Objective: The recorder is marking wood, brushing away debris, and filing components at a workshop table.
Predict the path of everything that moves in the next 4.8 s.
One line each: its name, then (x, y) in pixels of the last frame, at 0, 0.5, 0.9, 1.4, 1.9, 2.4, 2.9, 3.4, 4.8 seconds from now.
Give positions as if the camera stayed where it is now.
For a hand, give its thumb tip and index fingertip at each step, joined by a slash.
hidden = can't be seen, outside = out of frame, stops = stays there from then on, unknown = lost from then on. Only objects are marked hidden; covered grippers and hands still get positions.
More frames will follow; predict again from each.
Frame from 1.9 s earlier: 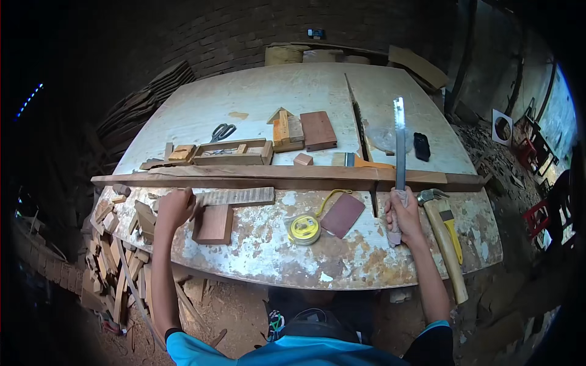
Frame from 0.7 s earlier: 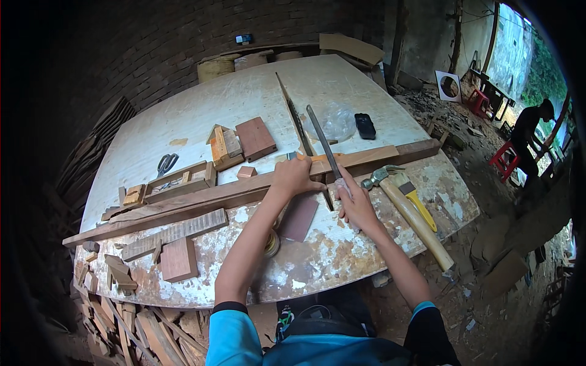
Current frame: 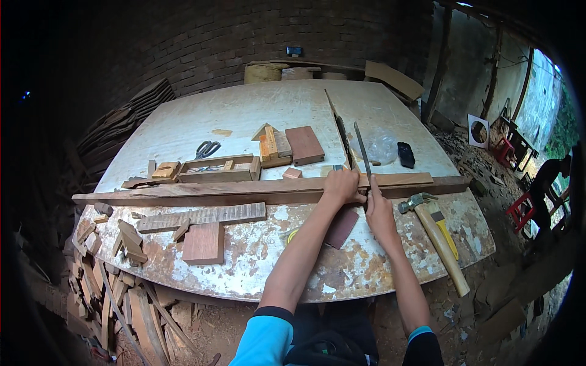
flat metal blade with wrapped handle: (367, 167) (380, 194) (379, 198) (365, 187) (366, 170) (369, 190) (371, 178) (363, 190) (365, 170)
right hand: (369, 200)/(373, 178) (381, 237)/(393, 216) (385, 241)/(394, 218) (379, 225)/(380, 207) (376, 209)/(377, 189) (382, 231)/(383, 206) (385, 214)/(383, 189) (382, 229)/(380, 208) (370, 216)/(376, 191)

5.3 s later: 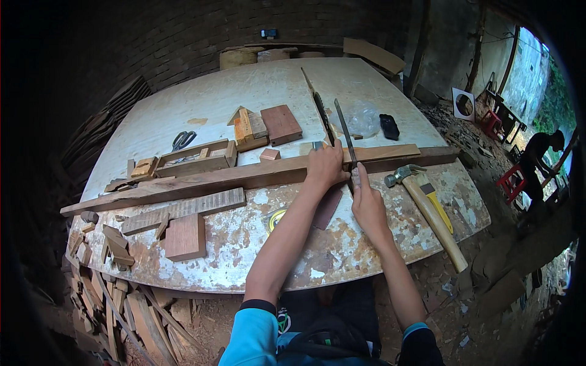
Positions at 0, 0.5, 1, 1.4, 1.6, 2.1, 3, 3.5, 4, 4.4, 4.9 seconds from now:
flat metal blade with wrapped handle: (350, 146) (351, 156) (350, 160) (361, 172) (353, 147) (351, 162) (352, 157) (356, 177) (356, 145) (354, 149) (356, 178)
long thin wooden strip: (273, 166) (269, 168) (266, 169) (263, 171) (268, 167) (269, 166) (268, 165) (264, 173) (273, 165) (278, 162) (264, 171)
right hand: (358, 188)/(362, 164) (366, 196)/(367, 170) (373, 201)/(372, 181) (371, 203)/(369, 180) (368, 186)/(366, 165) (368, 196)/(367, 174) (366, 200)/(365, 178) (369, 217)/(368, 192) (371, 185)/(370, 163) (363, 189)/(364, 169) (368, 212)/(367, 186)

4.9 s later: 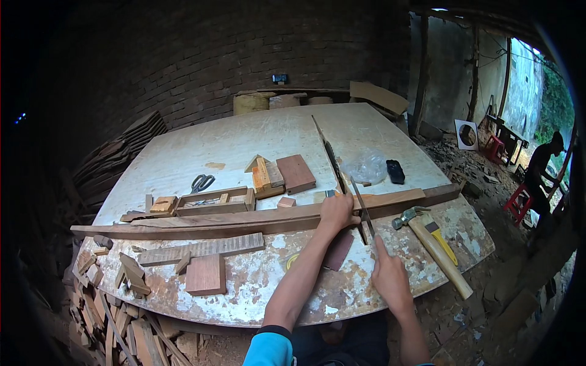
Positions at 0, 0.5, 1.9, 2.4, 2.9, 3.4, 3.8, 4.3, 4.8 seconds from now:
flat metal blade with wrapped handle: (367, 218) (363, 189) (367, 194) (364, 209) (365, 196) (362, 204) (363, 215) (366, 192) (367, 214)
long thin wooden strip: (282, 213) (286, 206) (292, 206) (284, 210) (288, 206) (281, 208) (283, 213) (290, 208) (279, 210)
right hand: (379, 248)/(378, 224) (375, 227)/(373, 207) (375, 228)/(375, 207) (376, 254)/(379, 222) (376, 241)/(376, 214) (382, 242)/(380, 219) (377, 250)/(376, 229) (380, 233)/(376, 209) (381, 248)/(378, 226)

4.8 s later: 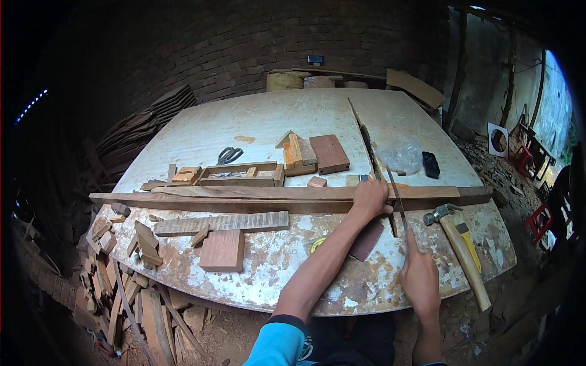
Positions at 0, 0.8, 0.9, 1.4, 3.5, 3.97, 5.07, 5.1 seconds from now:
flat metal blade with wrapped handle: (401, 209) (401, 197) (402, 188) (399, 212) (398, 208) (398, 184) (400, 203) (401, 207)
long thin wooden strip: (307, 193) (314, 192) (317, 190) (312, 193) (318, 192) (319, 190) (315, 196) (316, 195)
right hand: (410, 248)/(410, 223) (409, 236)/(411, 212) (406, 229)/(408, 205) (405, 252)/(407, 227) (403, 240)/(407, 212) (404, 227)/(408, 200) (407, 250)/(412, 223) (407, 254)/(412, 226)

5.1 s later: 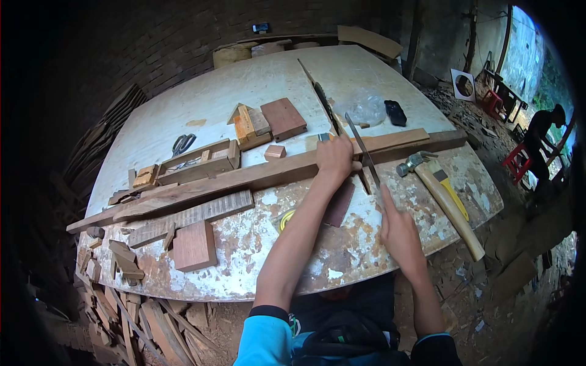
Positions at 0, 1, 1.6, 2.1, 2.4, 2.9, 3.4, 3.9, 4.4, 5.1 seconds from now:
flat metal blade with wrapped handle: (370, 163) (362, 149) (367, 138) (376, 179) (371, 167) (365, 144) (366, 156) (367, 151) (403, 187) (388, 175)
long thin wooden strip: (277, 166) (279, 168) (290, 164) (280, 174) (276, 168) (280, 166) (278, 167) (281, 165) (292, 161) (293, 158)
left hand: (359, 170)/(343, 150) (357, 169)/(342, 149) (362, 170)/(347, 149) (355, 171)/(340, 151) (357, 168)/(342, 149) (359, 165)/(345, 146) (358, 168)/(344, 149) (360, 167)/(346, 147) (353, 165)/(337, 148) (353, 147)/(345, 133)
right hand: (386, 211)/(385, 182) (385, 195)/(380, 170) (382, 176)/(378, 153) (390, 210)/(388, 184) (387, 207)/(386, 178) (382, 180)/(378, 156) (389, 200)/(386, 175) (386, 187)/(384, 163) (418, 246)/(419, 213) (401, 232)/(406, 203)

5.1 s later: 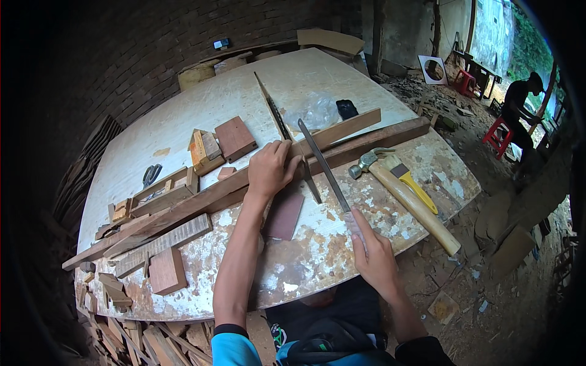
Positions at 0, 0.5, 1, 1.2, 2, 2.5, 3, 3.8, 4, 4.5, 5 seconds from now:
flat metal blade with wrapped handle: (332, 182) (328, 187) (321, 180) (325, 181) (323, 182) (302, 133) (321, 172) (301, 141) (303, 146) (321, 186) (307, 176)
long thin wooden strip: (240, 179) (238, 177) (238, 178) (236, 179) (228, 181) (234, 179) (232, 181) (224, 186) stops
left hand: (297, 158)/(288, 146) (298, 152)/(292, 145) (298, 147)/(289, 152) (299, 146)/(289, 152) (301, 144)/(292, 151) (302, 143)/(294, 151) (298, 145)/(289, 154) (303, 147)/(297, 155) (304, 147)/(298, 155) (297, 145)/(291, 155) (298, 145)/(292, 155)
right hand: (356, 238)/(356, 208) (352, 240)/(349, 213) (346, 240)/(345, 209) (347, 239)/(346, 209) (350, 242)/(345, 210) (315, 165)/(311, 144) (350, 222)/(348, 190) (317, 158)/(311, 147) (322, 175)/(317, 153) (349, 227)/(341, 197) (336, 222)/(329, 193)

